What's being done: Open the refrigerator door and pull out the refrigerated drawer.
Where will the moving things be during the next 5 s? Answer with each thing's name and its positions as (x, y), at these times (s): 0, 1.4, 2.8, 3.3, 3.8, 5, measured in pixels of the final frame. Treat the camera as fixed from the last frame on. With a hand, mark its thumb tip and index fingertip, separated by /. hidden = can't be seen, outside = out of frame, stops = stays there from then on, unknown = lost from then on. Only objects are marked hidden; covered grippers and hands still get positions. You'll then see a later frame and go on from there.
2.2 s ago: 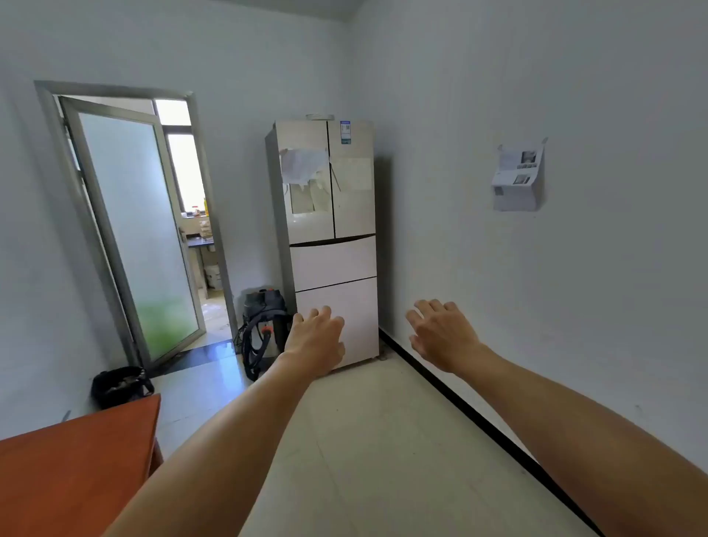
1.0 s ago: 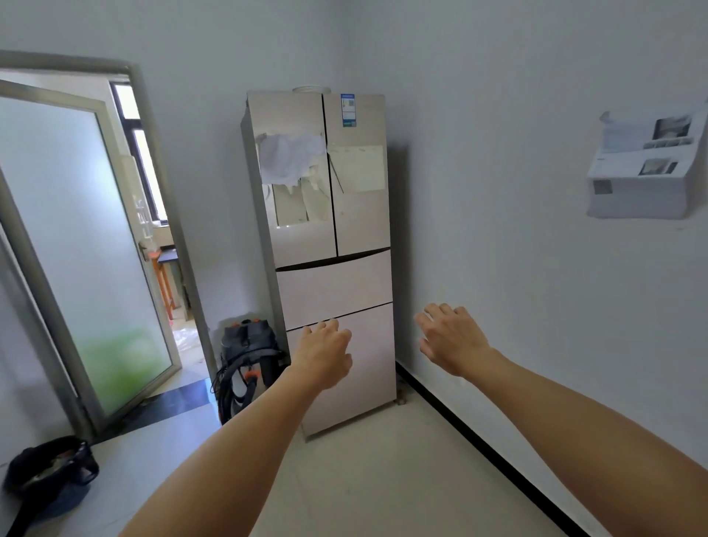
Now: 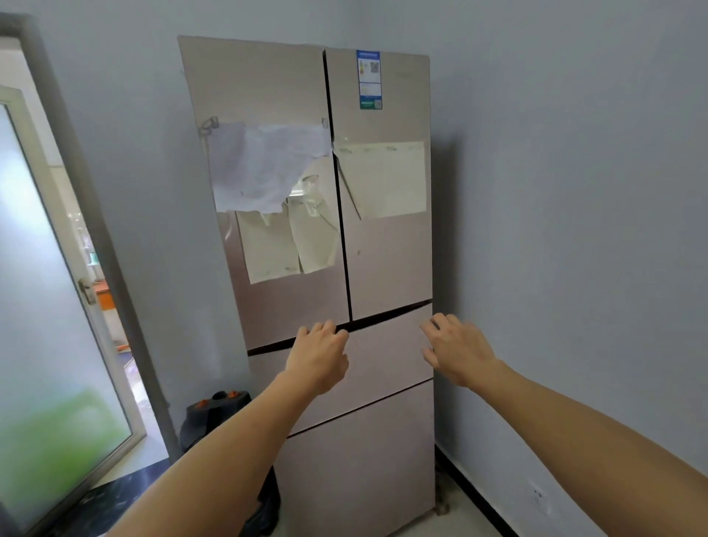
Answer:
right upper refrigerator door with blue label: (385, 186) (385, 220) (444, 179) (477, 168) (472, 171) (424, 224)
left upper refrigerator door with taped papers: (279, 199) (279, 199) (279, 199) (279, 199) (279, 199) (290, 219)
left hand: (347, 350)/(343, 338) (325, 295)/(330, 274) (428, 215)/(422, 210) (487, 212)/(485, 203) (487, 222)/(490, 203) (297, 324)/(305, 333)
right hand: (425, 344)/(427, 328) (390, 300)/(380, 314) (462, 278)/(466, 254) (505, 274)/(504, 247) (508, 273)/(507, 251) (325, 267)/(318, 257)

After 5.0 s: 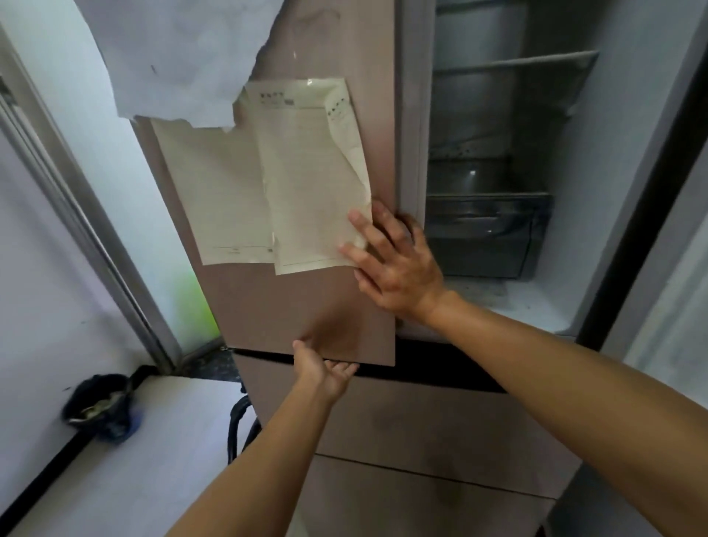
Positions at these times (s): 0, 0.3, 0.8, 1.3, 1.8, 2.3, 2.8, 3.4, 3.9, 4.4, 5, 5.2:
left upper refrigerator door with taped papers: (282, 144) (274, 135) (272, 136) (178, 144) (88, 144) (57, 146) (116, 181) stops
clear plastic refrigerator drawer: (476, 238) (476, 238) (476, 238) (476, 238) (476, 238) (476, 238) (476, 238) (476, 238) (408, 240) (401, 266) (376, 309) (355, 332)
left hand: (303, 336)/(328, 345) (303, 335)/(332, 343) (274, 364)/(300, 373) (79, 391)/(112, 382) (69, 381)/outside outside outside (348, 238)/(344, 225) (376, 215)/(367, 200) (362, 238)/(353, 225) (349, 274)/(348, 247) (333, 300)/(338, 252)
right hand: (357, 262)/(347, 236) (356, 269)/(345, 240) (287, 334)/(266, 295) (272, 356)/(302, 288) (199, 357)/(224, 371) (84, 403)/(116, 389) (134, 380)/(162, 350) (453, 210)/(445, 232) (486, 198)/(469, 207) (505, 219)/(482, 229) (515, 261)/(484, 274) (485, 272)/(460, 293)

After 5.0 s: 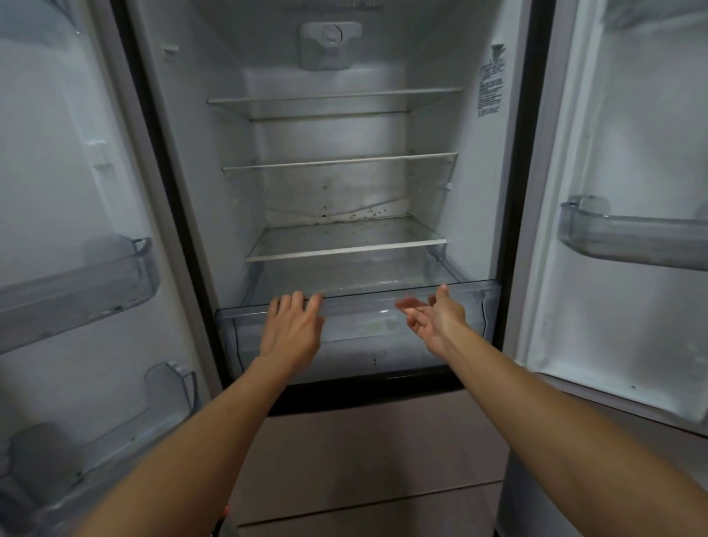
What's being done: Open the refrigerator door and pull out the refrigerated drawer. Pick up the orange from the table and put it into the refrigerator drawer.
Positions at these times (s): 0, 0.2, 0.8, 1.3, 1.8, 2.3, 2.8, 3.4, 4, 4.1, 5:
left hand: (323, 315)/(317, 293) (312, 340)/(311, 299) outside unknown
right hand: (443, 286)/(425, 299) (425, 297)/(410, 316) outside unknown

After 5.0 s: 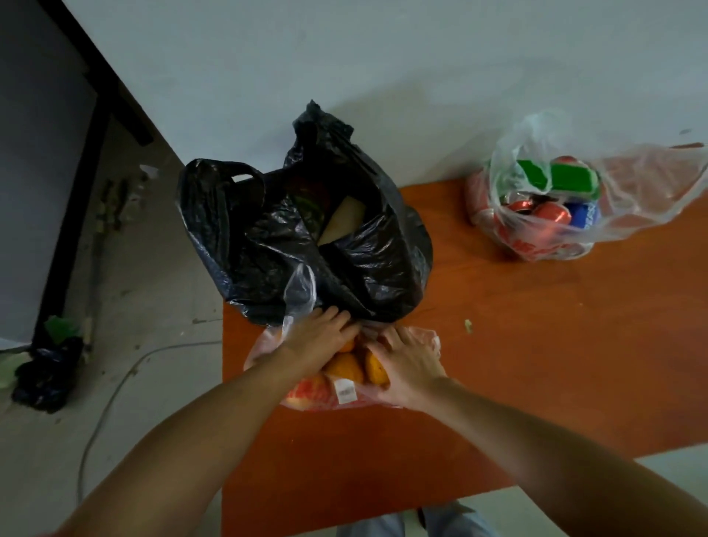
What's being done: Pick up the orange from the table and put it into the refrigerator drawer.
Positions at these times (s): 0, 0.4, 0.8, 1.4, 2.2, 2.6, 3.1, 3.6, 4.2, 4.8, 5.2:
orange: (346, 341) (348, 334) (408, 315) outside hidden hidden hidden hidden hidden hidden hidden
orange: (378, 368) (388, 352) (480, 327) outside hidden hidden hidden hidden hidden hidden hidden
left hand: (329, 357)/(356, 319) (335, 343)/(353, 307) (387, 331)/(395, 281) outside unknown
right hand: (357, 387)/(368, 339) (372, 384)/(386, 329) (454, 356)/(478, 299) outside unknown

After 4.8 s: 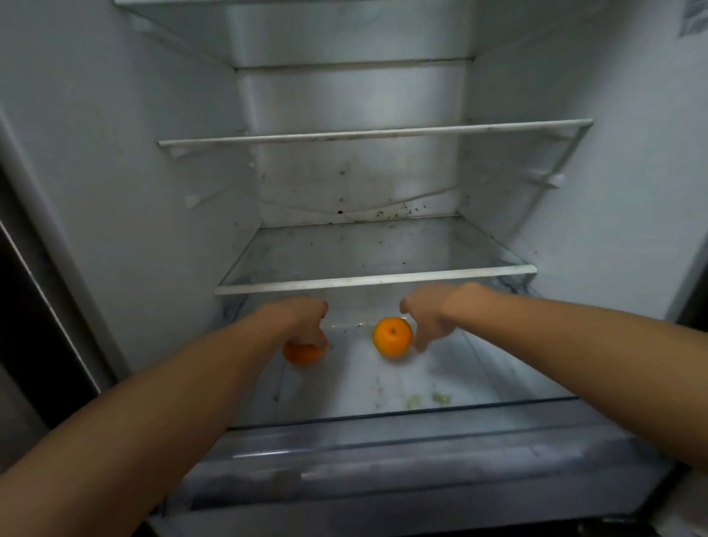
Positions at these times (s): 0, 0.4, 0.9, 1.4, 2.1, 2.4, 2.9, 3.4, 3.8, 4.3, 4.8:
left hand: (328, 340)/(319, 312) (309, 331)/(296, 312) outside unknown
right hand: (413, 350)/(411, 317) (392, 325)/(380, 289) outside/(187, 489) unknown

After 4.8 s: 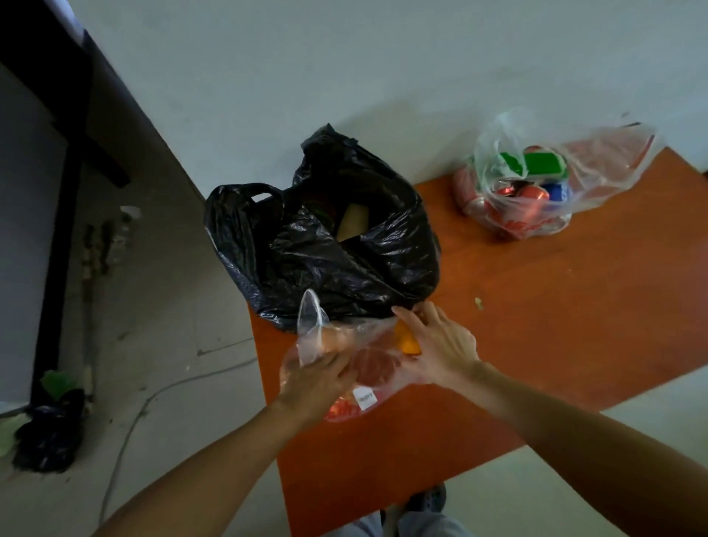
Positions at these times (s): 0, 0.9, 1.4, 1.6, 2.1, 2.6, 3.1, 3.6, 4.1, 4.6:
orange: (335, 371) (361, 374) (475, 344) (643, 403) outside outside hidden hidden hidden hidden
orange: (409, 338) (437, 346) (599, 386) outside outside outside hidden hidden hidden hidden
left hand: (325, 396)/(358, 366) (350, 398)/(376, 358) (461, 371)/(483, 330) (612, 421)/(659, 384) outside outside unknown
right hand: (394, 359)/(396, 306) (417, 367)/(432, 326) (565, 400)/(598, 358) outside outside outside unknown

